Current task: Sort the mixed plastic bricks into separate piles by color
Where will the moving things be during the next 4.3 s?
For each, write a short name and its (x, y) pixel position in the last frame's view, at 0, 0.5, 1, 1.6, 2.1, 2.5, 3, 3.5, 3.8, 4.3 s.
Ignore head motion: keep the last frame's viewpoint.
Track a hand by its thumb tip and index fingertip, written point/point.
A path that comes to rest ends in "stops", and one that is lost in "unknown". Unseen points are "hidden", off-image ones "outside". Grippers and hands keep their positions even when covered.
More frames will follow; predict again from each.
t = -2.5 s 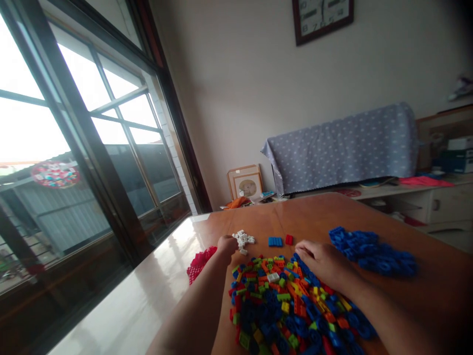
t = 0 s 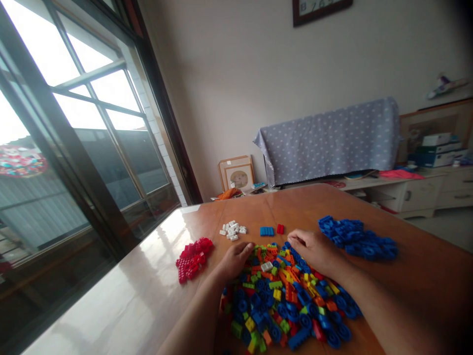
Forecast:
left hand: (255, 245)/(258, 248) (258, 240)/(262, 243) (253, 237)/(262, 239) (240, 246)/(240, 247) (241, 256)/(240, 256) (274, 257)/(267, 256) (253, 243)/(253, 244) (240, 240)/(240, 243) (240, 247)/(240, 247) (237, 270)/(239, 269)
right hand: (292, 239)/(289, 244) (291, 241)/(287, 244) (291, 241)/(289, 245) (292, 239)/(291, 244) (286, 245)/(285, 251) (272, 255)/(268, 252) (334, 217)/(332, 217) (347, 218)/(344, 213) (338, 215)/(336, 214) (315, 222)/(312, 222)

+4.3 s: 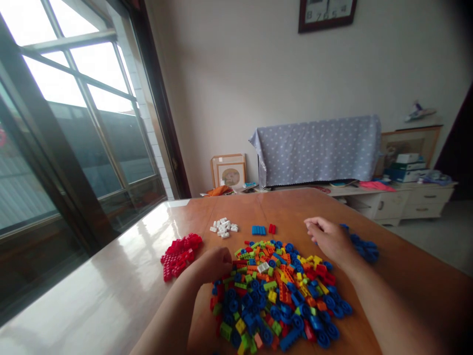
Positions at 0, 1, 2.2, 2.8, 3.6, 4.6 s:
left hand: (228, 268)/(230, 268) (233, 261)/(231, 259) (235, 237)/(231, 242) (233, 260)/(237, 255) (252, 263)/(251, 261) (220, 276)/(217, 275)
right hand: (309, 223)/(305, 223) (288, 235)/(285, 238) (333, 222)/(332, 219) (306, 225)/(304, 227) (268, 254)/(261, 246) (281, 243)/(279, 241)

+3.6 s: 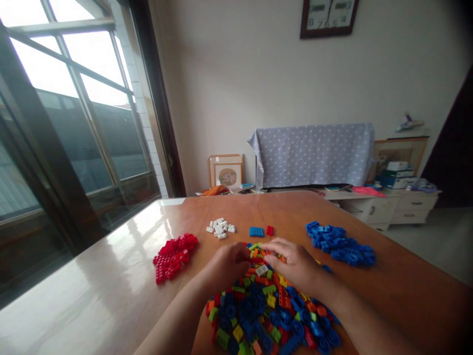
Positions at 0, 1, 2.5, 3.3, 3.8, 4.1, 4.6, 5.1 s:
narrow red brick: hidden (275, 240) (273, 232) (269, 233) (270, 230) (274, 230) stops
left hand: (251, 266)/(250, 263) (217, 279)/(214, 278) (225, 249)/(229, 245) (227, 251)/(230, 247) (227, 251)/(230, 248) (227, 251)/(231, 248) (228, 254)/(232, 238) (233, 249)/(232, 233)
right hand: (269, 257)/(261, 249) (280, 245)/(278, 243) (273, 227)/(274, 229) (274, 237)/(267, 232) (271, 235)/(268, 232) (275, 232)/(273, 229) (255, 226)/(254, 226) (268, 225)/(267, 224)

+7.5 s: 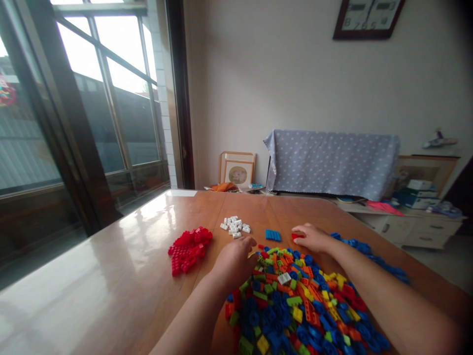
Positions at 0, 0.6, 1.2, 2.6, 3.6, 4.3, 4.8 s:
white rectangular brick: (285, 278) (285, 278) (285, 278) (285, 278) (285, 278) (276, 269) (270, 263)
left hand: (258, 256)/(257, 249) (258, 256)/(258, 249) (252, 252)/(253, 247) (252, 252)/(252, 249) (263, 261)/(267, 263) (288, 278)/(286, 275) (279, 264)/(277, 265)
right hand: (297, 239)/(294, 231) (290, 235)/(299, 232) (311, 247)/(306, 246) (371, 250)/(369, 255) (302, 277)/(296, 270) (292, 275)/(287, 275) (290, 266)/(286, 260)

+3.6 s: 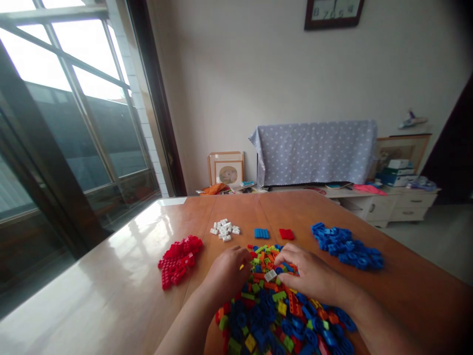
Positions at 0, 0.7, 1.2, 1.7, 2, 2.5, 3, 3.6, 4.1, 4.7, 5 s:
white rectangular brick: (271, 275) (262, 269) (256, 265) (231, 240) hidden hidden hidden hidden hidden hidden hidden
left hand: (248, 265)/(252, 266) (271, 278)/(271, 275) (262, 266)/(262, 266) (241, 244)/(235, 247) unknown
right hand: (285, 275)/(279, 269) (276, 274)/(272, 274) (273, 266)/(269, 261) (287, 250)/(283, 251) (291, 247)/(286, 250) (293, 245)/(289, 247) (289, 252)/(287, 254) (294, 250)/(293, 257) (293, 250)/(291, 257) (307, 232)/(302, 236) (316, 227)/(311, 232)

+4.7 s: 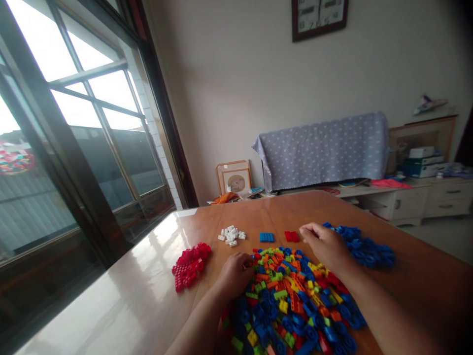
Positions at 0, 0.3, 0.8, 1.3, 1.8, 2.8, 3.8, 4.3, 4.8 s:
blue plastic piece: hidden hidden hidden hidden hidden (286, 263) (336, 242) hidden hidden
right hand: (303, 230)/(301, 235) (313, 225)/(311, 231) (309, 228)/(306, 234) (305, 232)/(303, 238) (303, 233)/(301, 239) (286, 270)/(283, 265) (334, 241)/(336, 246) unknown

